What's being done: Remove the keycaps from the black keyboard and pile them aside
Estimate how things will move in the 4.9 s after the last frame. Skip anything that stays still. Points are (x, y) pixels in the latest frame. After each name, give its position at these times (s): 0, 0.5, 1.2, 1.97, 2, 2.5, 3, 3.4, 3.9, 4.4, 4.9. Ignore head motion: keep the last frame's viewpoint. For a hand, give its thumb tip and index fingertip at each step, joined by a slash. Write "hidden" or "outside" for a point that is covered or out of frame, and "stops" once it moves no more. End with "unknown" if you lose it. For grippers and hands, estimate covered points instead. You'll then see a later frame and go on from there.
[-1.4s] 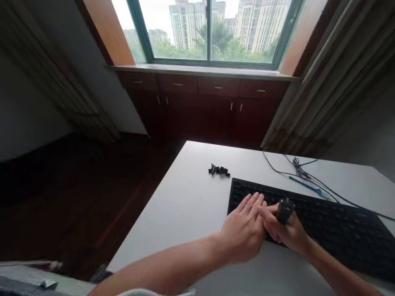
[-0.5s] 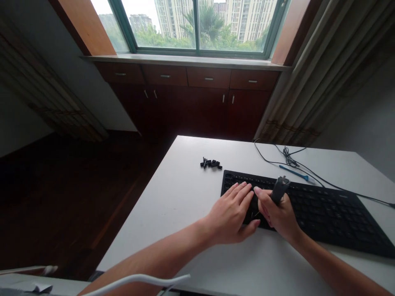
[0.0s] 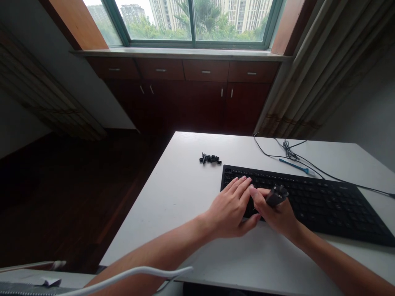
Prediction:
dark grey keycap puller with wire loop: (273, 200) (269, 204) (278, 203) (278, 193) stops
small black keycap: hidden hidden hidden (237, 186) (235, 181) (201, 153) (195, 154) (198, 154) (199, 155) stops
left hand: (260, 219)/(257, 189) (259, 217)/(259, 190) (254, 211)/(258, 191) (238, 190)/(239, 185) (236, 186)/(237, 181) (204, 154)/(203, 152) (197, 154)/(196, 153) (199, 155)/(198, 153) stops
right hand: (251, 192)/(263, 210) (249, 196)/(257, 217) (256, 191)/(258, 212) (260, 184)/(261, 207) stops

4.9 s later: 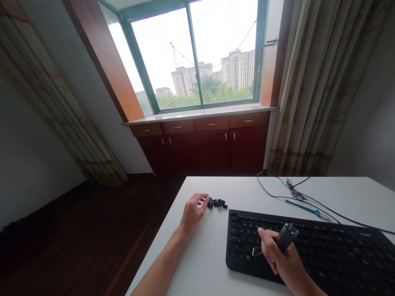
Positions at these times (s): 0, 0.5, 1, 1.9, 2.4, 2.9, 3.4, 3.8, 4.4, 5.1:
dark grey keycap puller with wire loop: (282, 242) (281, 241) (280, 237) (279, 238) (281, 235) (272, 236) (267, 235) (255, 239) (250, 231) (252, 240)
left hand: (208, 199)/(210, 197) (227, 221)/(232, 214) outside/(258, 246) (254, 285)/(256, 245) (251, 280)/(257, 239) (248, 266)/(259, 239) (246, 259)/(257, 244) (244, 254)/(250, 249) stops
right hand: (260, 230)/(272, 262) (260, 229)/(271, 261) (259, 226)/(269, 257) (259, 226)/(268, 256) (260, 224)/(271, 253) (254, 232)/(266, 258) (249, 235)/(264, 260) (242, 245)/(257, 255) (241, 234)/(249, 249) (241, 241)/(251, 260)

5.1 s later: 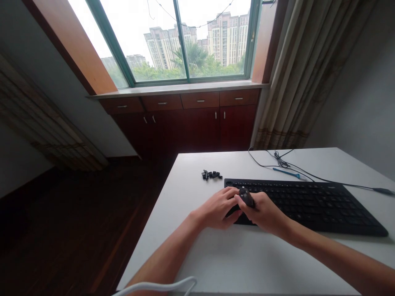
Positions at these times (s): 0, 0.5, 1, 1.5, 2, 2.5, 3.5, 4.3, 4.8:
dark grey keycap puller with wire loop: (248, 199) (244, 192) (250, 192) (247, 198) (254, 194) (249, 192) (254, 186) (259, 193) (256, 198)
right hand: (238, 201)/(246, 214) (234, 197)/(244, 208) (240, 195)/(245, 208) (240, 199)/(244, 209) (240, 197)/(248, 211) (237, 195)/(249, 210) (239, 192)/(251, 204) (244, 194)/(255, 213) (242, 203)/(256, 220)

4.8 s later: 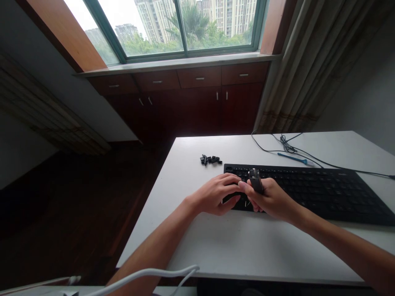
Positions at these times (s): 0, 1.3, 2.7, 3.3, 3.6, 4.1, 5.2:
dark grey keycap puller with wire loop: (257, 185) (253, 180) (251, 175) (254, 175) (254, 183) (258, 178) (267, 170)
left hand: (238, 199)/(246, 194) (242, 205)/(243, 201) (247, 202)/(251, 197) (241, 208)/(246, 196) (240, 209)/(252, 191) (247, 208)/(254, 190) (242, 205)/(243, 168)
right hand: (241, 190)/(255, 207) (236, 186)/(247, 197) (236, 179)/(248, 194) (243, 186)/(247, 198) (241, 191)/(249, 201) (244, 182)/(250, 197) (250, 174)/(262, 191)

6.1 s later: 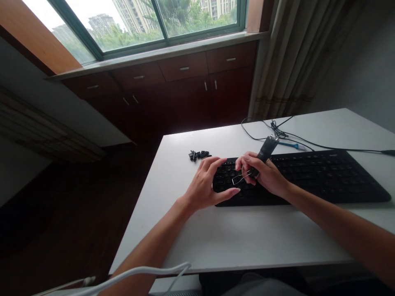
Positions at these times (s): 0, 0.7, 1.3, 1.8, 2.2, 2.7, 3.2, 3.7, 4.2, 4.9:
dark grey keycap puller with wire loop: (260, 160) (254, 168) (255, 166) (260, 165) (268, 162) (268, 181) (262, 165) (253, 172) (249, 177) (249, 177)
left hand: (236, 191)/(228, 160) (238, 187)/(237, 178) (238, 186)/(233, 180) (235, 188)/(229, 174) (221, 210)/(223, 159) (224, 208)/(224, 158) (232, 207)/(230, 162) (232, 200)/(238, 173) (231, 200)/(238, 177) (231, 200)/(237, 178)
right hand: (243, 156)/(247, 171) (242, 161)/(239, 174) (242, 160)/(237, 175) (248, 157)/(238, 172) (251, 152)/(249, 171) (246, 171)/(246, 193) (245, 158)/(247, 179) (235, 169)/(243, 192) (231, 177)/(239, 195) (229, 180)/(236, 195)

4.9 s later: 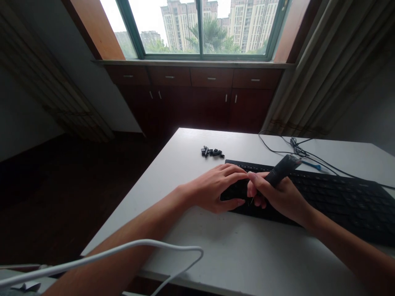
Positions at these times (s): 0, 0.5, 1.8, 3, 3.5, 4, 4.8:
left hand: (243, 203)/(255, 180) (243, 204)/(254, 180) (233, 183)/(247, 181) (247, 205)/(250, 202) (238, 200)/(248, 201) stops
right hand: (248, 177)/(252, 198) (247, 174)/(253, 197) (250, 175)/(259, 199) (247, 175)/(259, 203) (246, 177)/(255, 201) (246, 173)/(257, 199) (241, 180)/(253, 200)

